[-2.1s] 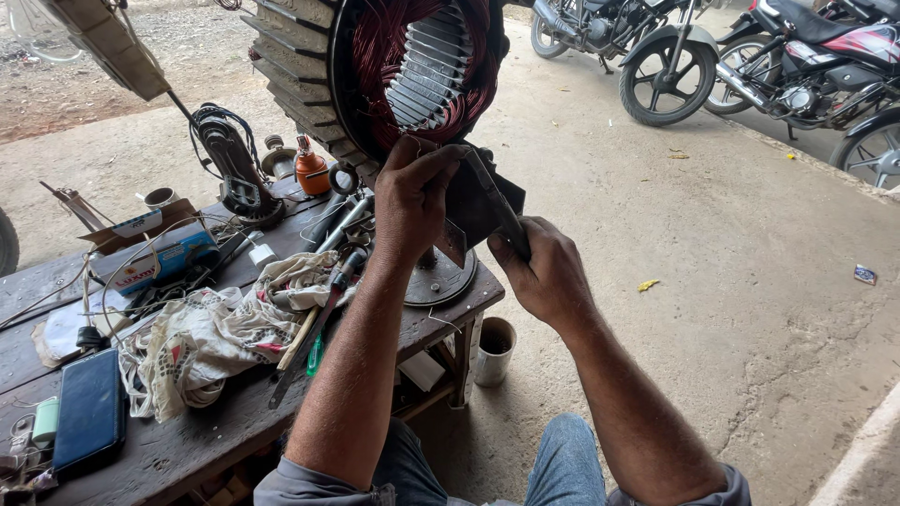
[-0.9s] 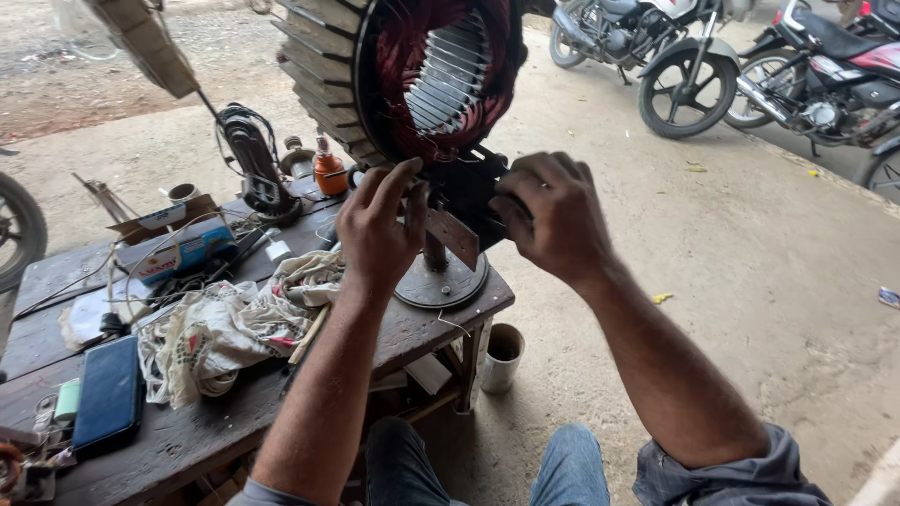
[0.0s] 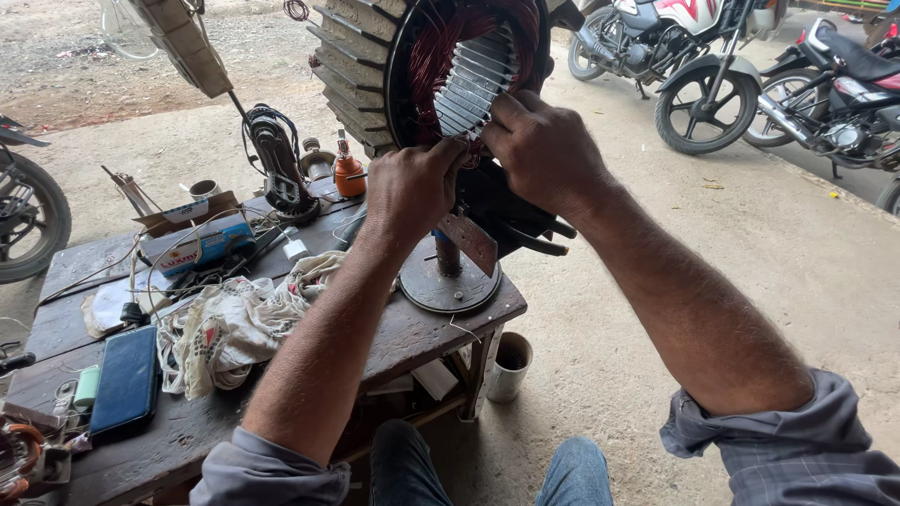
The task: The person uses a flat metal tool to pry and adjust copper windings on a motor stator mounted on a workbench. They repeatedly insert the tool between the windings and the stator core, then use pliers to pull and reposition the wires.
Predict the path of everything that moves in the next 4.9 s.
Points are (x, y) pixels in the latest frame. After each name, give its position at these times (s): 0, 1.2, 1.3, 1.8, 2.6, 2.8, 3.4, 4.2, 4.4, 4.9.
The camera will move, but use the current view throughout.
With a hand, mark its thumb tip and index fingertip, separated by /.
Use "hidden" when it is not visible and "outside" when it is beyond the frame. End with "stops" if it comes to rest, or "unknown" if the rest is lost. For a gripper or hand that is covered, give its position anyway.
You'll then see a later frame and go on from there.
finned motor stator with copper windings: (433, 70) (433, 70) (433, 70) (433, 70) (433, 70) (433, 70) (433, 70) (433, 84) (431, 85) (420, 94)
left hand: (467, 150)/(464, 142) (465, 157)/(462, 147) (464, 157)/(463, 148) (466, 159)/(466, 149) (462, 158)/(459, 151) (461, 158)/(458, 150) (455, 169)/(457, 151) (440, 146)/(443, 141) (440, 152)/(446, 143) (463, 146)/(480, 135)
right hand: (489, 132)/(491, 126) (493, 161)/(486, 152) (503, 168)/(500, 162) (537, 180)/(548, 151) (498, 157)/(495, 146) (498, 156)/(497, 145) (562, 198)/(575, 193) (472, 244)/(475, 231) (486, 243)/(491, 237) (535, 218)/(549, 211)

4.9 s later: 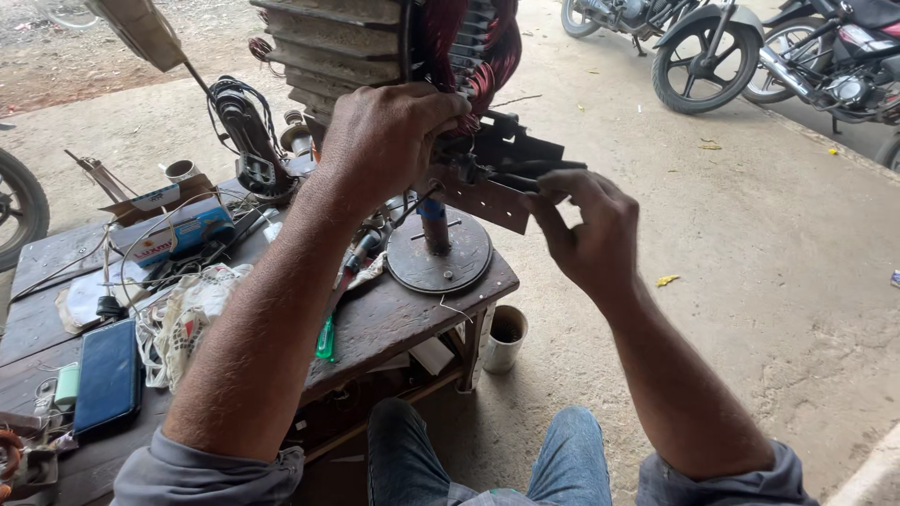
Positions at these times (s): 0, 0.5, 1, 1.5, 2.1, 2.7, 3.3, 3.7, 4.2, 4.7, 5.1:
flat metal blade with black handle: (353, 267) (353, 267) (353, 267) (353, 267) (353, 267) (353, 267) (353, 267) (353, 267) (353, 267) (334, 303) (362, 373)
left hand: (443, 116)/(461, 103) (437, 119)/(457, 100) (429, 115)/(453, 98) (448, 120)/(456, 104) (451, 106)/(457, 103) (435, 101)/(460, 105) (433, 106)/(460, 99) (451, 130)/(467, 114) (346, 259)/(354, 254) (330, 352)/(308, 314) (383, 413)/(383, 392)
right hand: (523, 194)/(538, 186) (481, 150)/(469, 127) (470, 131)/(460, 120) (457, 146)/(464, 126) (482, 156)/(494, 135) (568, 128)/(579, 147) (505, 153)/(511, 158) (544, 227)/(546, 228) (457, 365)/(465, 366) (451, 365)/(456, 358) (454, 358)/(439, 338)

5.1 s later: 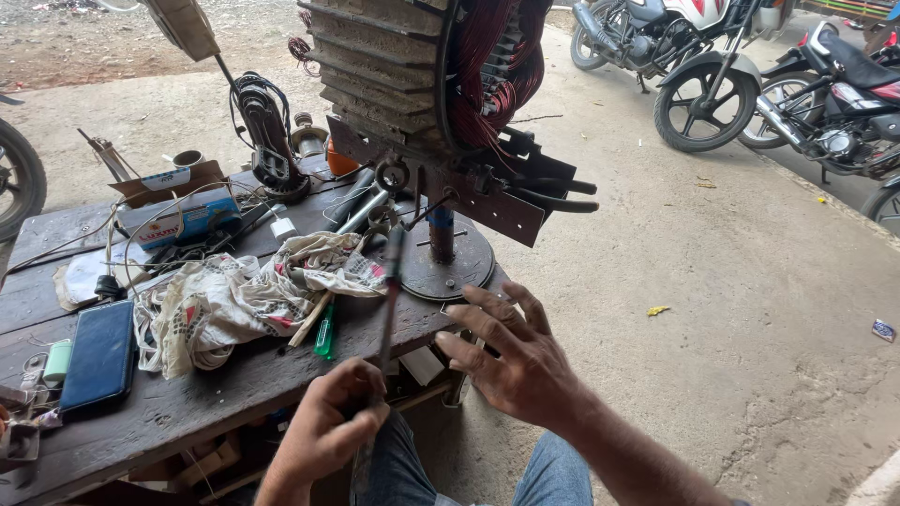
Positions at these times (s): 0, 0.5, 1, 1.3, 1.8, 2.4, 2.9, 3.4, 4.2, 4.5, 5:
flat metal blade with black handle: (382, 358) (547, 383) (600, 157) (577, 163) (570, 158) (534, 145) (629, 153) (648, 124) (571, 130) (607, 166) (587, 91)
finned motor stator with copper windings: (425, 73) (425, 73) (427, 19) (428, 38) (444, 12) stops
left hand: (378, 414)/(380, 393) (427, 281)/(436, 260) (492, 147)/(490, 144) (476, 144)/(484, 122) (476, 150)/(490, 126) (471, 163)/(490, 131) (480, 151)/(494, 141) (489, 153)/(503, 143) (473, 158)/(491, 137) (479, 154)/(491, 140) (466, 159)/(487, 144)
right hand: (454, 363)/(442, 341) (522, 371)/(502, 342) (591, 149)/(583, 123) (579, 154)/(572, 149) (519, 177)/(547, 148) (486, 162)/(510, 144) (534, 208)/(566, 173) (548, 202)/(601, 173) (501, 165)/(537, 143) (512, 216)/(552, 199) (513, 134)/(551, 139)

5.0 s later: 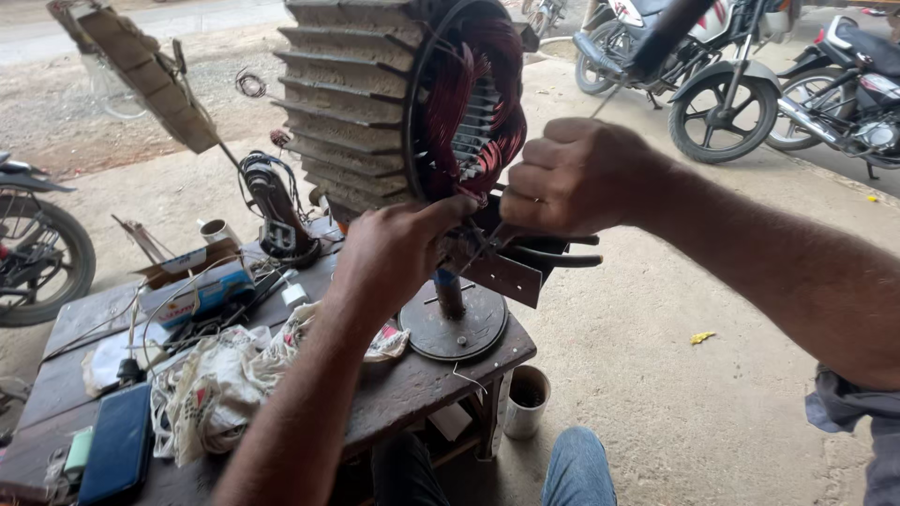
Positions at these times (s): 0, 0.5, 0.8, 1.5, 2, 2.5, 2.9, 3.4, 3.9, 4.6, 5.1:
flat metal blade with black handle: (574, 143) (571, 159) (615, 168) (553, 176) (566, 184) (579, 242) (513, 212) (574, 203) (565, 207) (508, 202) (545, 213)
left hand: (456, 223)/(476, 206) (437, 217)/(467, 206) (447, 208)/(476, 201) (440, 221)/(467, 202) (447, 220)/(465, 200) (451, 205)/(463, 191) (462, 195)/(471, 189) (471, 196)/(473, 190) (471, 199)/(474, 194) (466, 200)/(466, 196) (473, 206)/(476, 197)
right hand: (502, 194)/(542, 195) (484, 212)/(515, 210) (514, 250)/(554, 217) (478, 219)/(513, 206) (485, 218)/(515, 211) (541, 253)/(536, 237) (482, 227)/(490, 185) (559, 193)/(567, 152) (538, 204)/(547, 164) (474, 213)/(479, 197) (533, 202)/(526, 170)

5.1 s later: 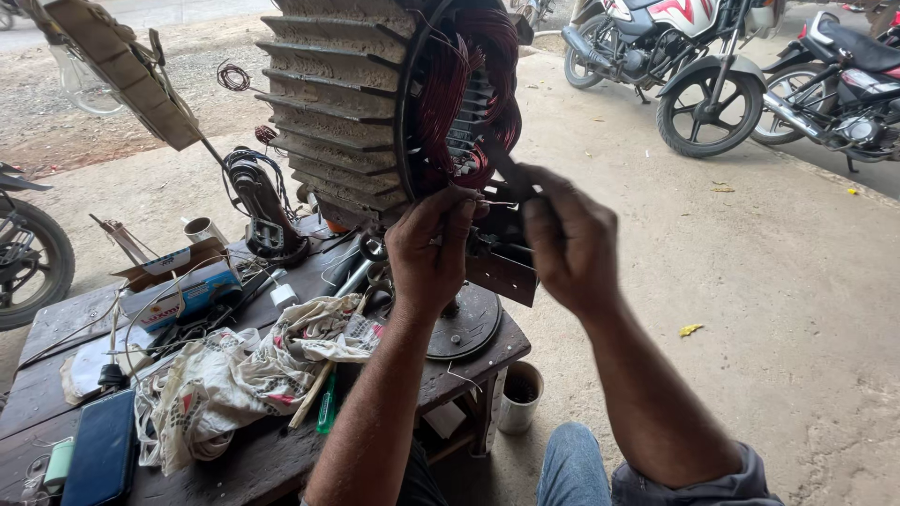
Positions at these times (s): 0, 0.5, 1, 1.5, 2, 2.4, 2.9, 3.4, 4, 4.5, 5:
flat metal blade with black handle: (541, 211) (536, 252) (545, 244) (538, 159) (543, 160) (540, 177) (527, 297) (483, 247) (484, 242) (486, 242) (581, 274)
left hand: (468, 204)/(470, 195) (463, 211)/(468, 200) (469, 202)/(471, 196) (448, 197)/(463, 190) (450, 200)/(465, 192) (456, 211)/(458, 195) (462, 216)/(470, 204) (450, 217)/(459, 207) (455, 213)/(463, 204) (455, 214)/(463, 203) (461, 210)/(468, 200)
right hand: (529, 199)/(521, 166) (490, 249)/(503, 210) (514, 242)/(521, 211) (463, 227)/(459, 192) (462, 209)/(453, 158) (456, 219)/(461, 201) (522, 260)/(514, 222) (456, 222)/(478, 187) (454, 218)/(480, 185) (453, 218)/(485, 181) (554, 263)/(550, 241)

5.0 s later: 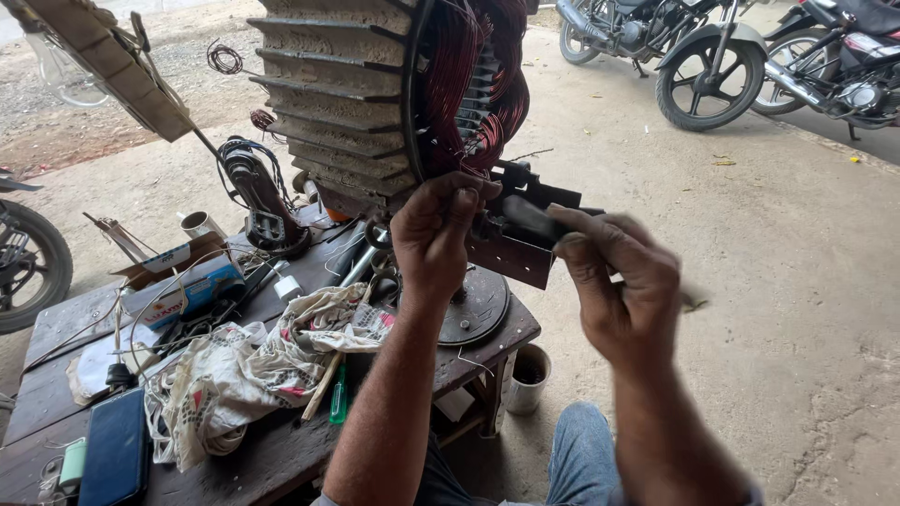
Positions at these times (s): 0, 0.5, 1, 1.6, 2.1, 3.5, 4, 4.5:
flat metal blade with black handle: (598, 253) (573, 161) (501, 222) (507, 224) (584, 246) (590, 248) (637, 119) (613, 156)
left hand: (469, 192)/(475, 181) (474, 204)/(474, 184) (473, 199)/(479, 187) (476, 192)/(478, 181) (485, 199)/(492, 187) (490, 198)/(497, 188) (484, 201)/(495, 190) (469, 206)/(486, 188)
right hand: (569, 243)/(564, 220) (470, 218)/(479, 194) (477, 222)/(488, 194) (481, 211)/(489, 194) (564, 233)/(565, 213) (548, 237)/(569, 208) (516, 183)/(562, 194) (497, 196)/(528, 194)

